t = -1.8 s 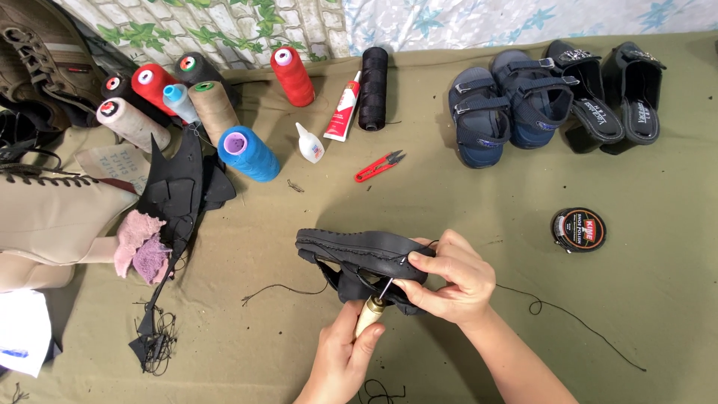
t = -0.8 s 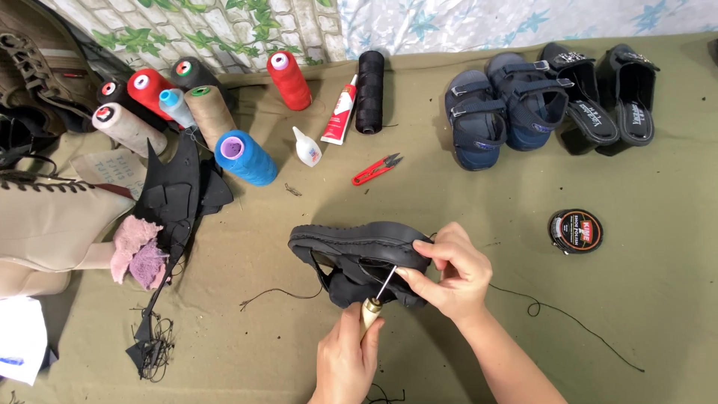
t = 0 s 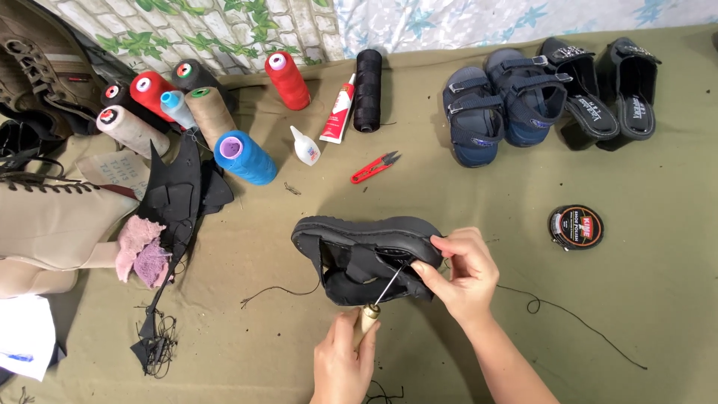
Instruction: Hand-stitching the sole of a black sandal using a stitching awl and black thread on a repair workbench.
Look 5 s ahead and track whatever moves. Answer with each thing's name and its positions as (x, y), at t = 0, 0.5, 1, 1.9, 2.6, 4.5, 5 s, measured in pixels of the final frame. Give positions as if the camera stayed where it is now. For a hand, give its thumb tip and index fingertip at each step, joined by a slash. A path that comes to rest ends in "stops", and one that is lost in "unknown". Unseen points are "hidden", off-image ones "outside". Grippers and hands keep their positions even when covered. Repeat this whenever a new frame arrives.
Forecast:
black sandal: (363, 256) (381, 256) (386, 259) (387, 261) (386, 262) (394, 253) (394, 253)
wooden-handled stitching awl: (370, 313) (383, 320) (393, 314) (396, 314) (401, 318) (271, 300) (269, 299)
left hand: (374, 328)/(361, 315) (387, 336)/(378, 328) (399, 330)/(388, 326) (402, 327)/(391, 319) (406, 330)/(395, 319) (277, 312)/(273, 314) (275, 309)/(273, 311)
right hand: (418, 263)/(434, 244) (439, 270)/(454, 249) (444, 284)/(457, 266) (444, 286)/(453, 272) (447, 284)/(453, 275) unknown

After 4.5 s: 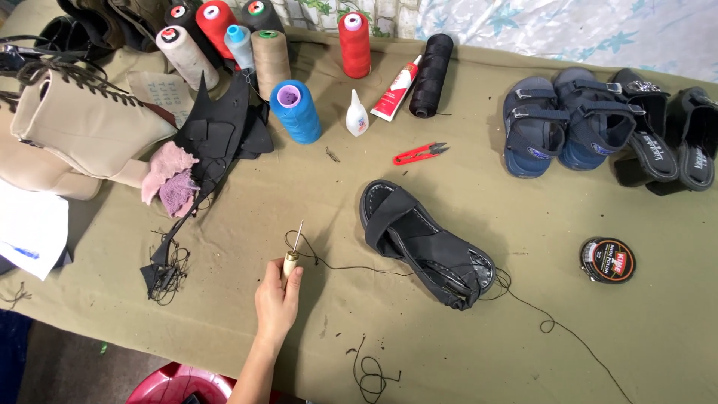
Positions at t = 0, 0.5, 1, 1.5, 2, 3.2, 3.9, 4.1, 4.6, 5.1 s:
black sandal: (425, 244) (425, 244) (425, 244) (425, 244) (425, 241) (419, 252) (419, 251) (417, 252) (409, 260) (403, 248)
wooden-handled stitching awl: (291, 258) (289, 257) (282, 215) (317, 228) stops
black stitching thread: (547, 323) (547, 323) (547, 323) (559, 324) (563, 321) (564, 320) (570, 321) (581, 324) (562, 316) (562, 316)
left hand: (296, 270)/(290, 272) (296, 268)/(290, 269) (287, 228)/(279, 219) (368, 256)/(363, 230) (475, 233)/(476, 218) (459, 241)/(451, 246) (474, 243)/(449, 247) (479, 248)/(447, 246) (469, 255)/(440, 250) (445, 254)/(440, 237)

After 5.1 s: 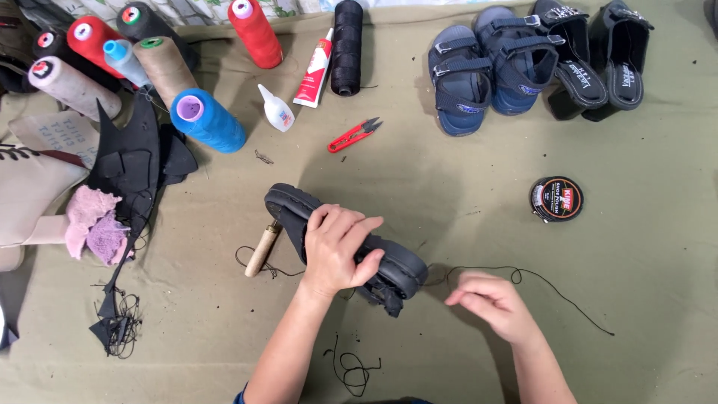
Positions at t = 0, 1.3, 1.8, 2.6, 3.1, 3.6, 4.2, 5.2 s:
black sandal: (347, 245) (347, 246) (345, 246) (356, 235) (356, 238) (358, 234) (375, 216) (375, 216)
black stitching thread: (516, 274) (528, 316) (542, 289) (555, 294) (555, 294) (555, 285) (484, 251) (529, 284)
left hand: (380, 248)/(377, 227) (378, 244)/(374, 245) (373, 238)/(372, 243) (378, 297)/(363, 271) (381, 323)/(382, 336) (351, 267)/(348, 288) (385, 241)/(383, 263) (373, 222)/(370, 241)
right hand: (459, 298)/(448, 306) (678, 355)/(669, 374) (685, 333)/(690, 329) (398, 275)/(409, 234) (401, 282)/(412, 235) (408, 273)/(420, 230) (486, 254)/(481, 270) (497, 241)/(502, 264)

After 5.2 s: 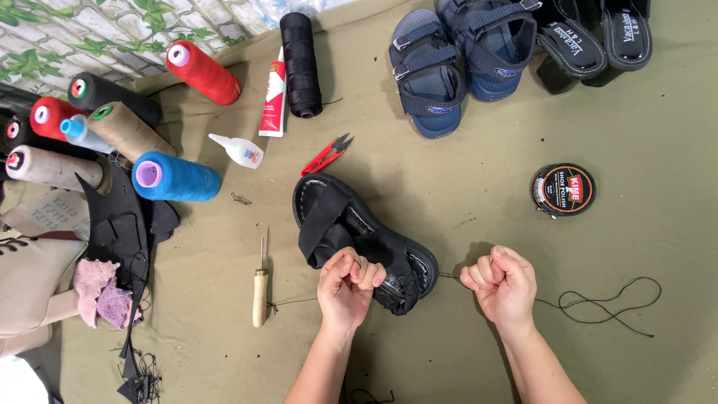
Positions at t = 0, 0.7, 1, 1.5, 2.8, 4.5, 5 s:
black stitching thread: (538, 300) (537, 300) (535, 298) (536, 299) (531, 264) stops
left hand: (351, 260)/(351, 281) (351, 255)/(348, 274) (354, 251)/(351, 267) (355, 249)/(354, 262) (228, 104)/(217, 60) unknown
right hand: (496, 254)/(505, 279) (496, 251)/(500, 275) (488, 250)/(492, 276) (490, 250)/(494, 277) outside unknown

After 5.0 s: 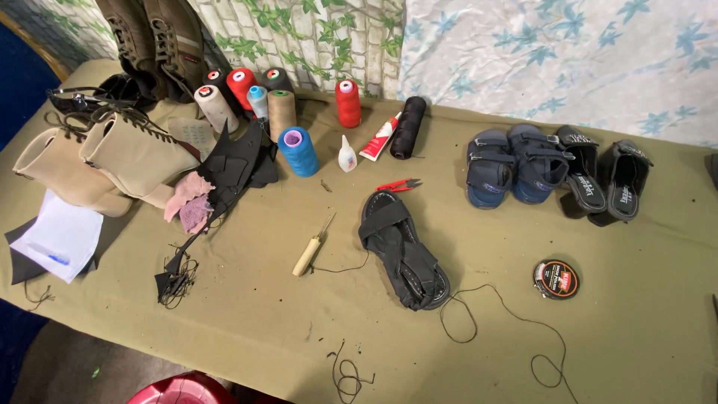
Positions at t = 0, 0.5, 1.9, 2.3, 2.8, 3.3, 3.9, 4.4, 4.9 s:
black sandal: (403, 249) (403, 249) (399, 252) (399, 254) (397, 253) (383, 299) (355, 327) (349, 347) (350, 345)
wooden-handled stitching awl: (312, 247) (308, 251) (271, 285) (264, 282) (263, 280) (268, 279) (273, 272) (262, 293) (263, 292)

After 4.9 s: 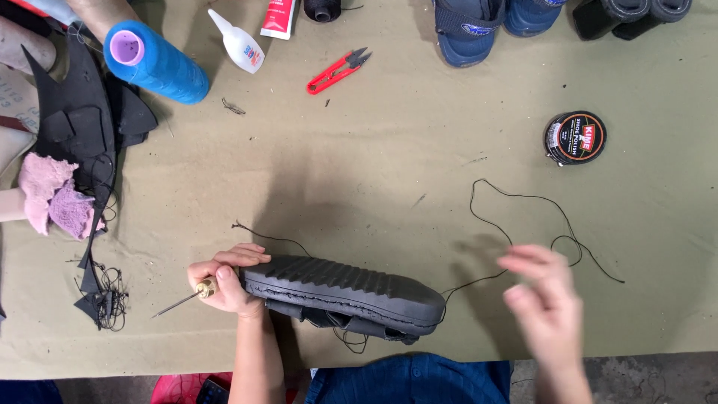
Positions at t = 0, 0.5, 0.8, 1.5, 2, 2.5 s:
black sandal: (342, 295) (341, 284) (341, 283) (339, 281) (341, 260) (361, 267)
wooden-handled stitching awl: (205, 288) (205, 282) (205, 280) (198, 277) (225, 228) (275, 261)
left hand: (223, 264)/(224, 272) (215, 265)/(219, 269) (216, 261)/(220, 268) (215, 256)/(214, 265) (239, 223)/(237, 239) (293, 282)/(273, 266)
right hand: (511, 289)/(502, 263) (424, 286)/(407, 258) (457, 279)/(449, 248) (456, 348)/(455, 338) (472, 314)/(459, 289) (410, 290)/(419, 261)

